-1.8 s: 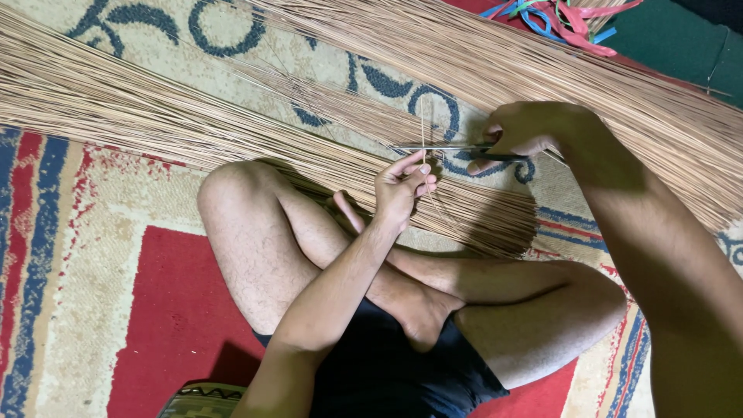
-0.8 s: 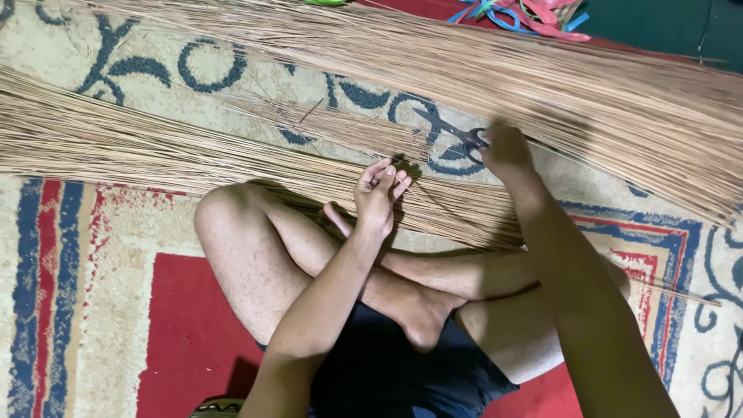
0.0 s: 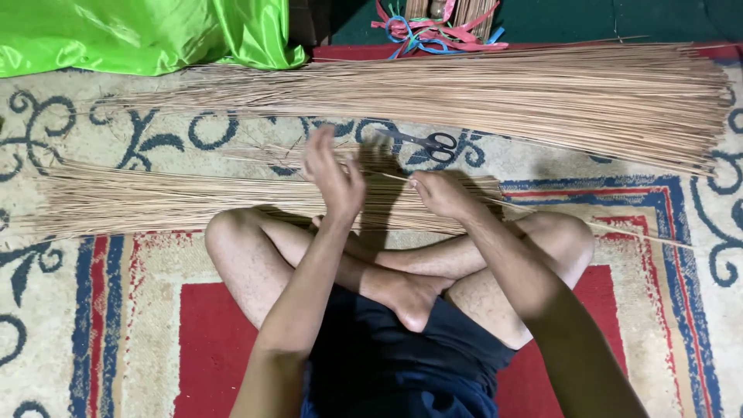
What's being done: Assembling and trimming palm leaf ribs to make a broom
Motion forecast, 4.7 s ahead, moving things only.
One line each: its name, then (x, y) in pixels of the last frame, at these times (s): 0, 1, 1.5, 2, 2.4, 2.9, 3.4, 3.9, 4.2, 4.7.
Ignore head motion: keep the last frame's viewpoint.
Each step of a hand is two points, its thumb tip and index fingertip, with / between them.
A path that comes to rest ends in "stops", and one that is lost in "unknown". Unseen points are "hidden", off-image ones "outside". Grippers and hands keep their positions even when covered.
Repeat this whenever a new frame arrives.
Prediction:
few thin palm leaf ribs: (528, 210) (478, 184) (385, 183) (305, 187) hidden hidden hidden hidden hidden hidden
left hand: (345, 149)/(333, 125) (389, 195)/(393, 190) (335, 189)/(334, 185) (356, 203)/(361, 198) (363, 203)/(363, 199) (362, 203)/(363, 198) (376, 201)/(370, 180) (377, 204)/(371, 182) (377, 204)/(370, 179) (374, 199)/(369, 179)
right hand: (413, 185)/(414, 191) (416, 190)/(410, 188) (441, 190)/(439, 188) (436, 203)/(430, 196) (436, 203)/(433, 197) (437, 204)/(436, 196) (531, 147)/(534, 153) (504, 149)/(507, 181) (499, 147)/(502, 176) (468, 160)/(492, 163)

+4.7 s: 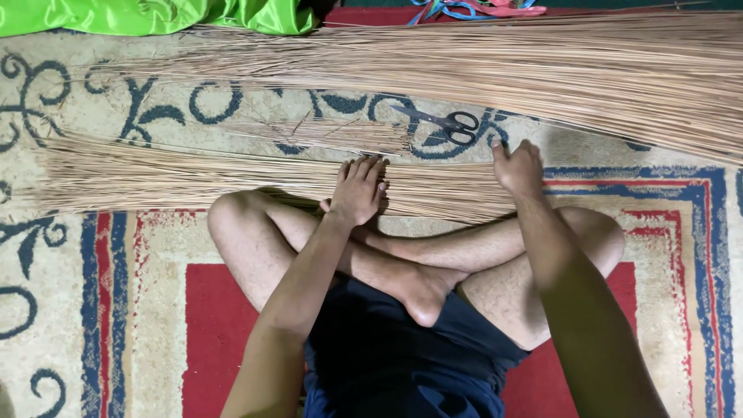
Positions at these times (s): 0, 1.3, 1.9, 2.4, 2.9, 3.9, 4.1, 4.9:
left hand: (385, 185)/(381, 163) (306, 147)/(315, 121) (314, 140)/(318, 125) (315, 153)/(320, 113) (321, 152)/(322, 119) (311, 167)/(316, 161) (314, 162)/(316, 156) (342, 125)/(342, 122)
right hand: (490, 146)/(516, 150) (347, 143)/(343, 123) (349, 133)/(345, 124) (340, 150)/(344, 114) (351, 145)/(353, 117) (408, 127)/(407, 122) (411, 126)/(411, 116) (414, 99)/(416, 93)

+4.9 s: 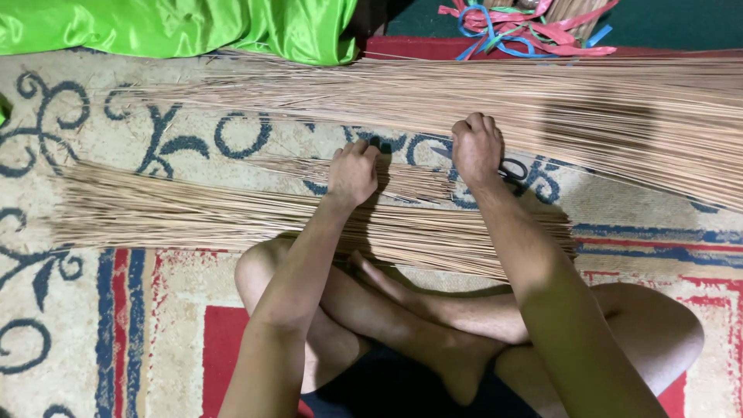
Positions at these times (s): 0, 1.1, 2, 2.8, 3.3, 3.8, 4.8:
few thin palm leaf ribs: hidden hidden (436, 140) (393, 193) (343, 192) (348, 208) (351, 203)
left hand: (375, 165)/(375, 160) (311, 168)/(309, 160) (420, 183)/(415, 178) (404, 203)/(412, 196) (356, 200)/(356, 193) (473, 229)/(472, 224) (462, 230)/(469, 227)
right hand: (455, 139)/(457, 134) (448, 140)/(449, 130) (468, 147)/(472, 142) (511, 215)/(509, 207) (568, 228)/(557, 223) (569, 236)/(563, 231) (564, 242)/(558, 233)

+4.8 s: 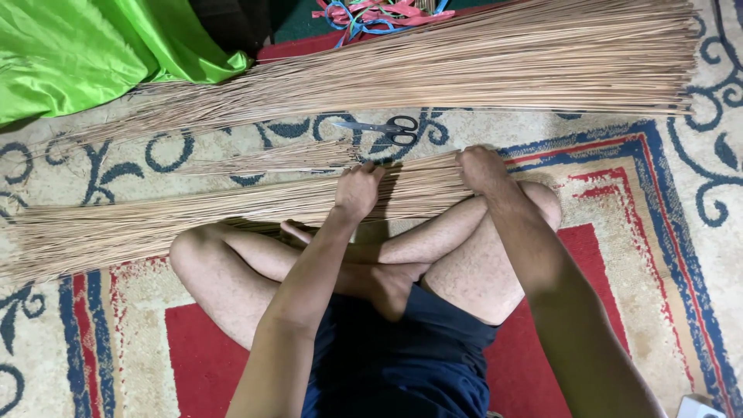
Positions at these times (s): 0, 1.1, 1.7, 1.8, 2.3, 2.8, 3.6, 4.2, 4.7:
few thin palm leaf ribs: (273, 182) (270, 162) (264, 162) (264, 163) (210, 162) (268, 159) (268, 169) (306, 171) (321, 173)
left hand: (374, 182)/(379, 179) (354, 152)/(357, 149) (364, 151)/(359, 153) (359, 150)/(357, 152) (354, 148)/(347, 158) (352, 154)/(347, 162) (356, 160)/(351, 166) (341, 175)/(341, 180) (361, 177)/(363, 183)
right hand: (464, 173)/(459, 168) (463, 133)/(468, 126) (465, 136)/(471, 129) (466, 136)/(471, 129) (469, 137)/(479, 129) (468, 141)/(479, 131) (468, 138)/(494, 114) (416, 169)/(412, 170) (383, 179)/(383, 180)

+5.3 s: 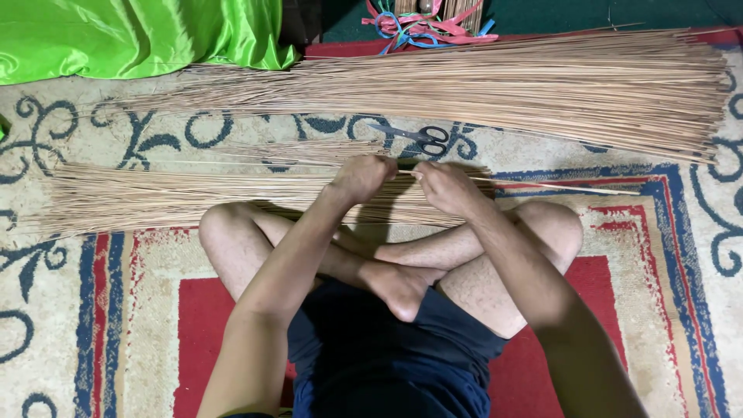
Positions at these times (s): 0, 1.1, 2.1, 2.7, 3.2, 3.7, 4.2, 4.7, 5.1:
black-handled scissors: (413, 137) (413, 137) (413, 137) (413, 137) (413, 137) (416, 137) (421, 132) (393, 122) (381, 126)
few thin palm leaf ribs: (401, 172) (466, 175) (514, 203) (526, 204) (523, 195) (509, 189) (487, 173) (471, 117) (455, 114)
left hand: (387, 176)/(389, 181) (352, 179)/(360, 178) (375, 181)/(379, 185) (360, 164)/(355, 153) (351, 155)/(350, 142) (348, 164)/(351, 152) (364, 159)/(361, 147) stops
right hand: (421, 181)/(419, 184) (460, 183)/(459, 184) (403, 186)/(402, 191) (394, 169)/(391, 178) (396, 170)/(389, 180) (432, 152)/(434, 139) (423, 163)/(441, 150) (397, 140)/(414, 129) (384, 137)/(402, 128)

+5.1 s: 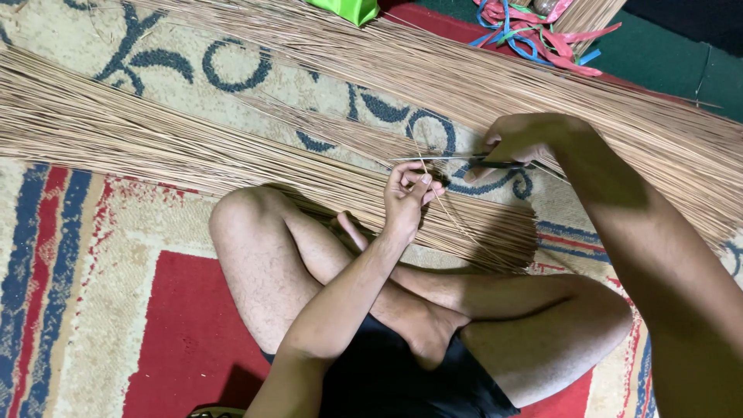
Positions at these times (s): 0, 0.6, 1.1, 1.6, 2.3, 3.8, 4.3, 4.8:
black-handled scissors: (470, 159) (463, 156) (460, 156) (440, 157) (483, 148) (504, 178) stops
few thin palm leaf ribs: (554, 173) (545, 168) (538, 164) (542, 210) (547, 269) (541, 240) (548, 243) (431, 192)
left hand: (427, 175)/(420, 164) (428, 174)/(422, 163) (428, 175)/(423, 164) (412, 181)/(405, 173) (407, 178)/(407, 169) (414, 195)/(418, 188) (424, 218)/(434, 200) (357, 181)/(364, 181)
right hand: (472, 175)/(489, 168) (462, 177)/(494, 160) (463, 175)/(487, 163) (450, 175)/(473, 160) (492, 169)/(498, 163) (490, 229)/(484, 219) (496, 232)/(485, 227) (505, 227)/(505, 218)

